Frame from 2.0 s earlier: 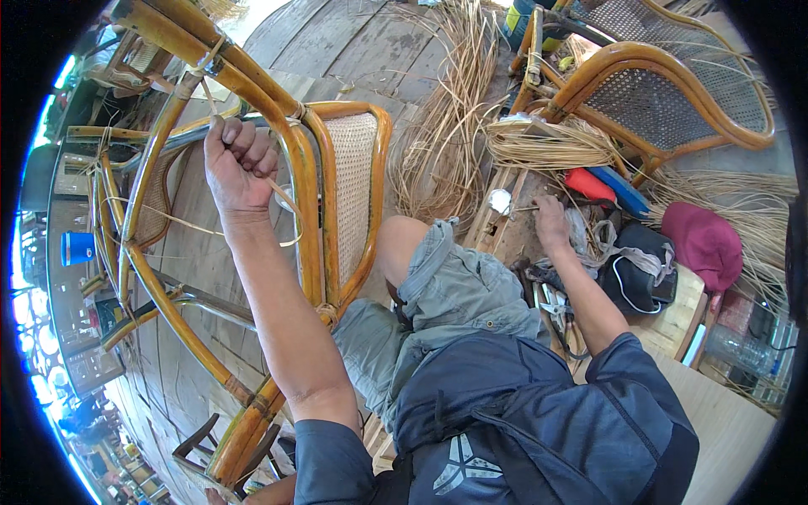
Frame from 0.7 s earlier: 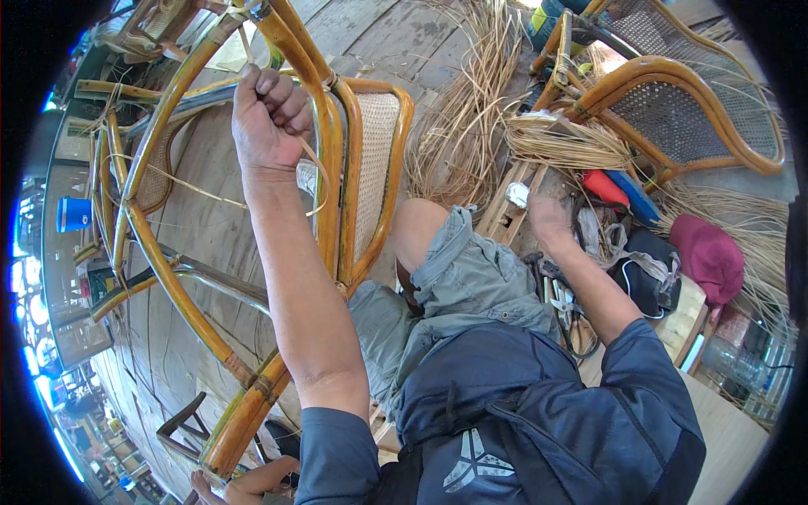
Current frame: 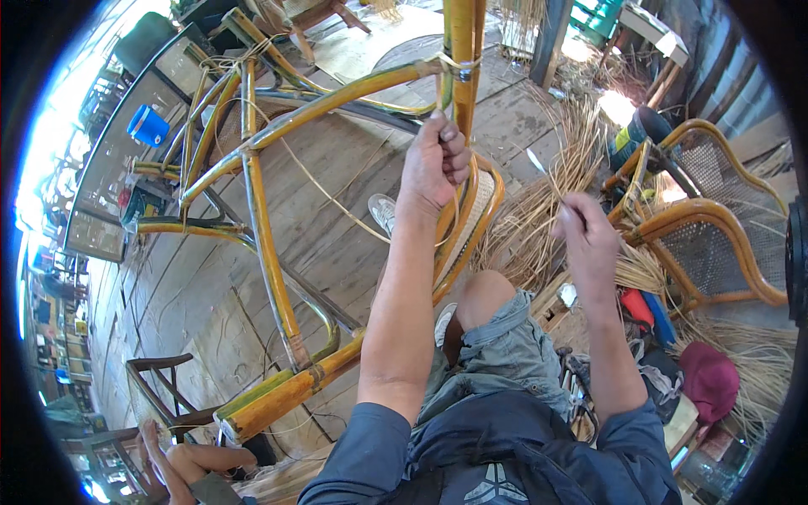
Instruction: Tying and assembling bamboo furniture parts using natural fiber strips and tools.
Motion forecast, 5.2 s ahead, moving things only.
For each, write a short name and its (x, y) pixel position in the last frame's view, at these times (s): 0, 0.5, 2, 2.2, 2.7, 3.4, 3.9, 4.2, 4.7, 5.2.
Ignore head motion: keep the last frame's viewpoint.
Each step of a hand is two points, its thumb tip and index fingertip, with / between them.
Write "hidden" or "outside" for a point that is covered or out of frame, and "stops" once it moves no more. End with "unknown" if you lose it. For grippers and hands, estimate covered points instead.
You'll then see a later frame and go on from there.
thin glue applicator stick: (545, 174) (470, 75) (449, 60) (456, 82) (450, 62) hidden hidden hidden (492, 97) (548, 180)
right hand: (563, 213)/(561, 204) (470, 98)/(472, 92) (469, 73)/(479, 76) (476, 86)/(489, 89) (474, 61)/(485, 65) (429, 57)/(427, 47) (444, 55)/(441, 53) (459, 57)/(465, 61) (511, 112)/(514, 103) (513, 76)/(514, 71)

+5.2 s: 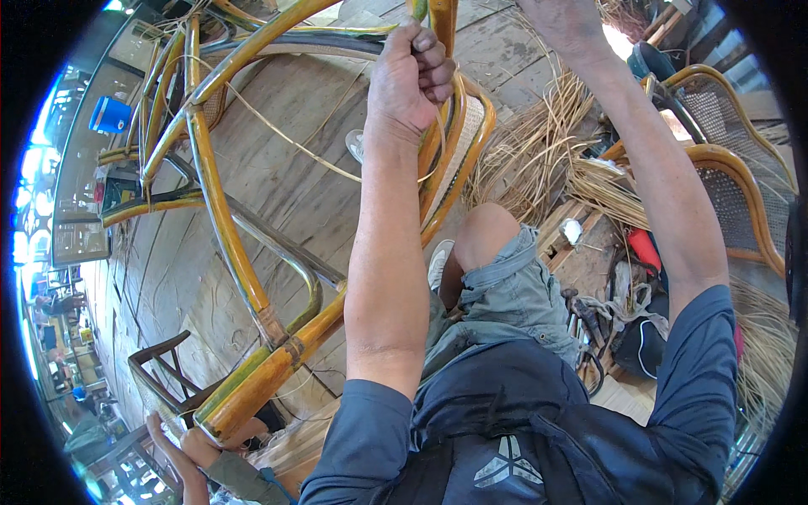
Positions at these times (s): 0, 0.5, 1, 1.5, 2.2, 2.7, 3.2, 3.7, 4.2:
long thin rattan strip: (322, 162) (411, 140) (368, 172) (380, 168) (399, 175) (392, 52) (418, 246) (430, 282) (469, 266)
thin glue applicator stick: (554, 104) (583, 168) (553, 147) (515, 124) (450, 32) hidden hidden hidden hidden
left hand: (415, 19)/(419, 47) (364, 21)/(367, 52) (312, 51)/(309, 78) (313, 52)/(324, 88) (337, 52)/(344, 84) (397, 83)/(415, 107) (425, 299)/(413, 308) (393, 435)/(389, 438) (407, 450)/(401, 448)
right hand: outside (595, 188)/(597, 186) (568, 258)/(567, 255) (536, 153)/(530, 151) (468, 70)/(477, 66) (562, 216)/(557, 206) (416, 92)/(396, 104) (446, 87)/(424, 92) (451, 77)/(423, 80)

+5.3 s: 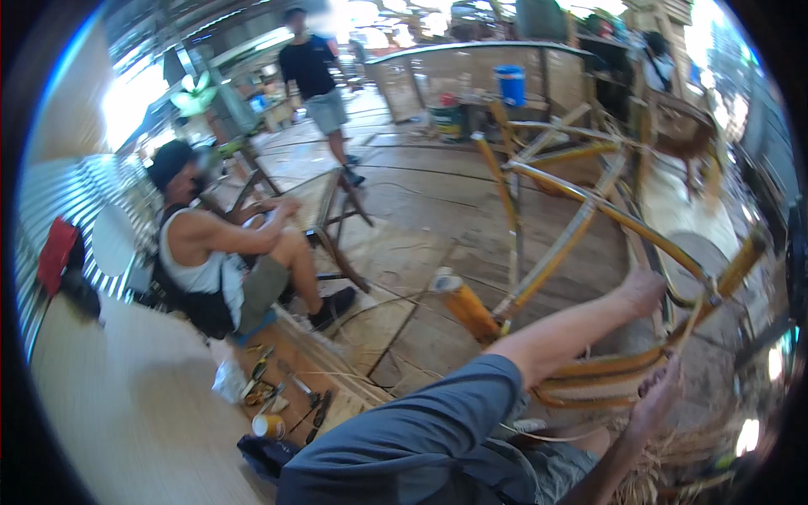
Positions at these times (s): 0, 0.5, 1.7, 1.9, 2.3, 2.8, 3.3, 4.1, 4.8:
long thin rattan strip: (686, 335) (677, 327) (721, 233) (724, 251) (721, 294) (729, 317) (731, 315) (728, 303) (750, 305)
bamboo chair with woven cane seat: (606, 369) (642, 334) (644, 327) (646, 318) (652, 308) (676, 329) (673, 362) (654, 351) (650, 359)
left hand: (653, 297)/(655, 291) (697, 245)/(693, 246) (701, 283)/(695, 252) (700, 285)/(696, 257) (696, 284)/(693, 259) (709, 268)/(701, 254) (722, 261)/(704, 250) (715, 258)/(696, 218) (716, 253)/(697, 220)
right hand: (675, 357)/(665, 353) (668, 349)/(655, 347) (742, 177)/(750, 168) (749, 213)/(757, 218) (752, 262)/(750, 264) (741, 330)/(735, 346) (736, 336)/(725, 337) (726, 322)/(725, 313) (748, 315)/(745, 304)

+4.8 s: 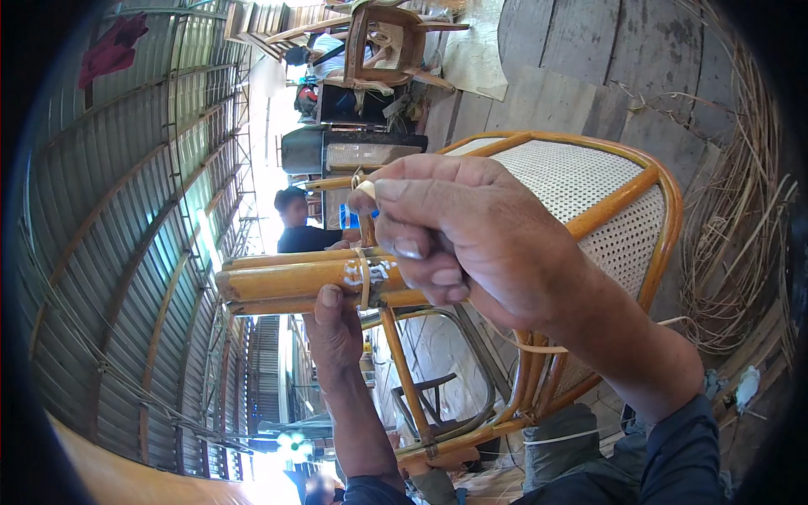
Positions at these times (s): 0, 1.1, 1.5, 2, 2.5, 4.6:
long thin rattan strip: (367, 189) (391, 333) (405, 327) (373, 345) (359, 357) (640, 404)
bamboo chair with woven cane seat: (530, 353) (538, 323) (548, 303) (528, 325) (533, 323) (570, 330)
left hand: (330, 290)/(337, 253) (313, 284)/(319, 243) (410, 310)/(361, 275) (358, 345)/(354, 267) (351, 325)/(350, 260) (401, 214)/(437, 185)
right hand: (389, 205)/(363, 236) (405, 387)/(390, 387) (398, 415)/(392, 422) (356, 386)/(356, 394) (343, 395)/(343, 400) unknown

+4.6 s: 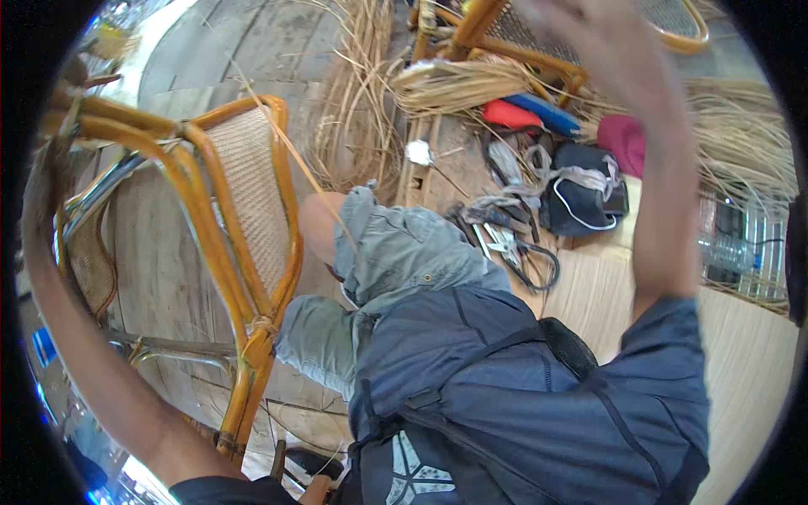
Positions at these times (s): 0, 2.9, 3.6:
long thin rattan strip: (297, 158) hidden (85, 91)
bamboo chair with woven cane seat: (215, 221) (219, 237) (219, 237)
left hand: (79, 88)/(95, 86) (315, 306)/(321, 301) (462, 358)/(467, 353)
right hand: (572, 57)/(570, 47) (112, 168)/(125, 177) (111, 136)/(110, 146)

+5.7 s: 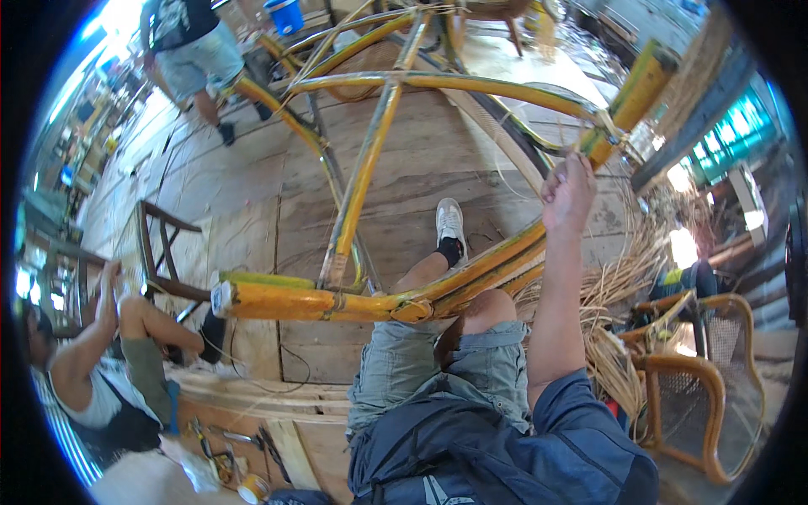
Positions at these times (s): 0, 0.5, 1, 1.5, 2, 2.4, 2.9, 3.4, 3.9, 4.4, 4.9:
long thin rattan strip: (578, 141) (588, 151) (573, 147) (587, 147) (592, 163) (593, 170) (508, 295) (465, 336) (636, 194) (730, 165) (592, 91)
bamboo chair with woven cane seat: (499, 265) (499, 265) (504, 260) (505, 266) (516, 261) (523, 260) (516, 280) (516, 280) (534, 251) (532, 237) (528, 233)
left hand: (229, 393)/(230, 399) (387, 390)/(381, 384) (600, 107)/(582, 101) (605, 114)/(593, 110) (576, 125)/(593, 102) (588, 123)/(606, 106) (436, 376)/(425, 370) (316, 440)/(313, 431) (584, 118)/(583, 98) (581, 106)/(579, 109) (591, 118)/(582, 112)
right hand: (571, 154)/(561, 154) (576, 165)/(564, 162) (572, 168)/(566, 167) (583, 167)/(576, 172) (588, 197)/(575, 191) (587, 199)/(575, 196) (585, 184)/(579, 183) (576, 193)/(564, 194) (618, 69)/(600, 74) unknown

